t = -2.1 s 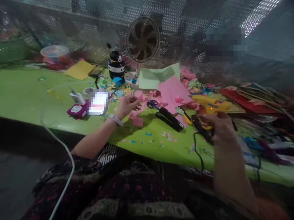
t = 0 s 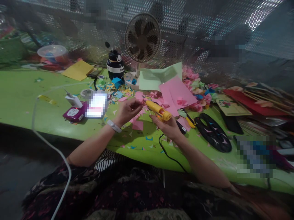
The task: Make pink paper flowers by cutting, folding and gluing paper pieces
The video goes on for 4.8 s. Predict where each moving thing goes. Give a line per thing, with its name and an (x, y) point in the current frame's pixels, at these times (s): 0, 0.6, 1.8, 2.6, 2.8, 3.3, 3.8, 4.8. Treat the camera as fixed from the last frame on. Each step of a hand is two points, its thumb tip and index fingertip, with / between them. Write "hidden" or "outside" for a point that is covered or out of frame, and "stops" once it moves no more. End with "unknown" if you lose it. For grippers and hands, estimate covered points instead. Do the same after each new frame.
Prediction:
yellow hot glue gun: (158, 111) (158, 111) (214, 124) (213, 133) stops
pink paper flower: (141, 98) (140, 98) hidden (142, 91) (142, 93) (137, 94) (136, 94) (142, 99)
left hand: (144, 106)/(142, 107) (144, 106)/(140, 107) (139, 99)/(136, 102) (142, 98)/(141, 98) (141, 99)/(140, 99) (134, 97)/(134, 97) (137, 96)/(134, 97) (141, 104)/(139, 99)
right hand: (148, 116)/(149, 112) (148, 117)/(149, 111) (205, 127)/(217, 129) (168, 101)/(167, 96) (149, 94)/(148, 89) (140, 113)/(138, 112) (139, 109)/(140, 109) (143, 101)/(147, 101)

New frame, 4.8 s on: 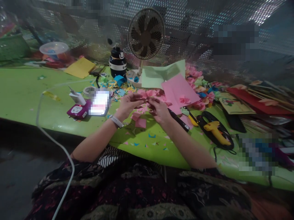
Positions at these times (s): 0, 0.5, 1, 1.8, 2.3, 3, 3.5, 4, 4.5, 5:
left hand: (145, 101)/(142, 97) (145, 100)/(141, 97) (144, 100)/(140, 98) (146, 99)/(143, 100) (147, 101)/(144, 101) (147, 101)/(144, 101) (147, 101)/(144, 101) (147, 101)/(144, 100) (147, 102)/(146, 102) (146, 103)/(148, 103)
right hand: (146, 98)/(150, 99) (148, 98)/(148, 99) (145, 99)/(148, 100) (149, 96)/(151, 99) (150, 96)/(152, 99) (148, 96)/(151, 100) (148, 97)/(150, 101) (151, 95)/(153, 96) (152, 99)/(151, 95) (151, 100)/(151, 97)

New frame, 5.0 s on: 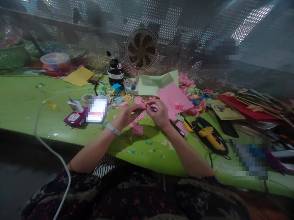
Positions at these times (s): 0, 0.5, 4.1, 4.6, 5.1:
left hand: (143, 111)/(144, 110) (140, 106)/(140, 105) (132, 95)/(131, 99) (117, 87)/(119, 90) (112, 85)/(116, 88)
right hand: (147, 107)/(147, 105) (152, 103)/(151, 101) (190, 79)/(193, 77) (147, 104)/(146, 102) (129, 105)/(124, 99)

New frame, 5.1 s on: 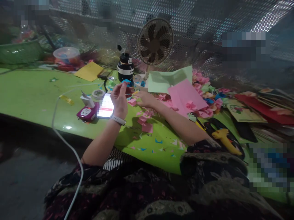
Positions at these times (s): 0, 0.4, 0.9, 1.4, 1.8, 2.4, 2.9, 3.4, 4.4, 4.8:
small folded pink paper piece: (147, 98) (147, 98) (147, 98) (147, 98) (147, 98) (146, 97) (149, 100) (155, 104) stops
left hand: (124, 81)/(128, 84) (129, 83)/(131, 86) (130, 83)/(131, 87) (133, 84)/(135, 89) (135, 85)/(136, 90) (139, 90)/(139, 94) (149, 100)/(148, 101) (153, 103)/(151, 97) (154, 105)/(152, 99) (155, 105)/(152, 99)
right hand: (138, 102)/(133, 96) (143, 105)/(139, 102) (160, 98)/(159, 98) (148, 101)/(149, 99) (149, 98)/(150, 98) (149, 98)/(150, 97) (151, 101)/(150, 101) (152, 109)/(157, 102) (157, 106)/(159, 101) (157, 106)/(159, 101)

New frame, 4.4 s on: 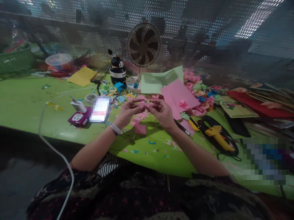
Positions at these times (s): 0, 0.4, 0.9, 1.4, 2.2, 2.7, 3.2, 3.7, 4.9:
left hand: (145, 107)/(143, 100) (145, 107)/(143, 101) (146, 108)/(143, 101) (147, 111)/(145, 103) (143, 103)/(141, 105) (146, 107)/(143, 110) (147, 108)/(146, 108) (147, 109)/(149, 107) (147, 112)/(146, 114)
right hand: (147, 107)/(150, 102) (147, 107)/(150, 102) (145, 109)/(147, 102) (148, 110)/(147, 104) (147, 111)/(146, 104) (148, 112)/(143, 111) (147, 110)/(147, 110) (149, 107)/(151, 108) (147, 108)/(153, 116)

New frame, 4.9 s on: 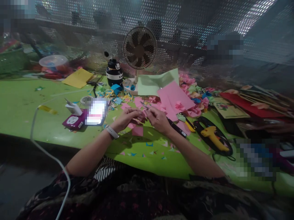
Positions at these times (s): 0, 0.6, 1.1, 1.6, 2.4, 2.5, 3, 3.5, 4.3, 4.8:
blue-handled scissors: hidden hidden hidden hidden hidden hidden hidden (149, 111) (149, 108) (154, 91)
left hand: (143, 114)/(143, 116) (147, 115)/(144, 119) (146, 114)/(144, 116) (147, 118)/(144, 119) (143, 114)/(140, 117) (144, 114)/(142, 116) (143, 112)/(140, 112) (136, 102)/(134, 102) stops
right hand: (144, 110)/(150, 118) (145, 109)/(150, 117) (144, 110)/(150, 117) (144, 111)/(150, 117) (143, 111)/(147, 118) (143, 110)/(147, 118) (143, 112)/(147, 118) (163, 109)/(163, 111) (150, 112)/(153, 110) (152, 93)/(155, 93)

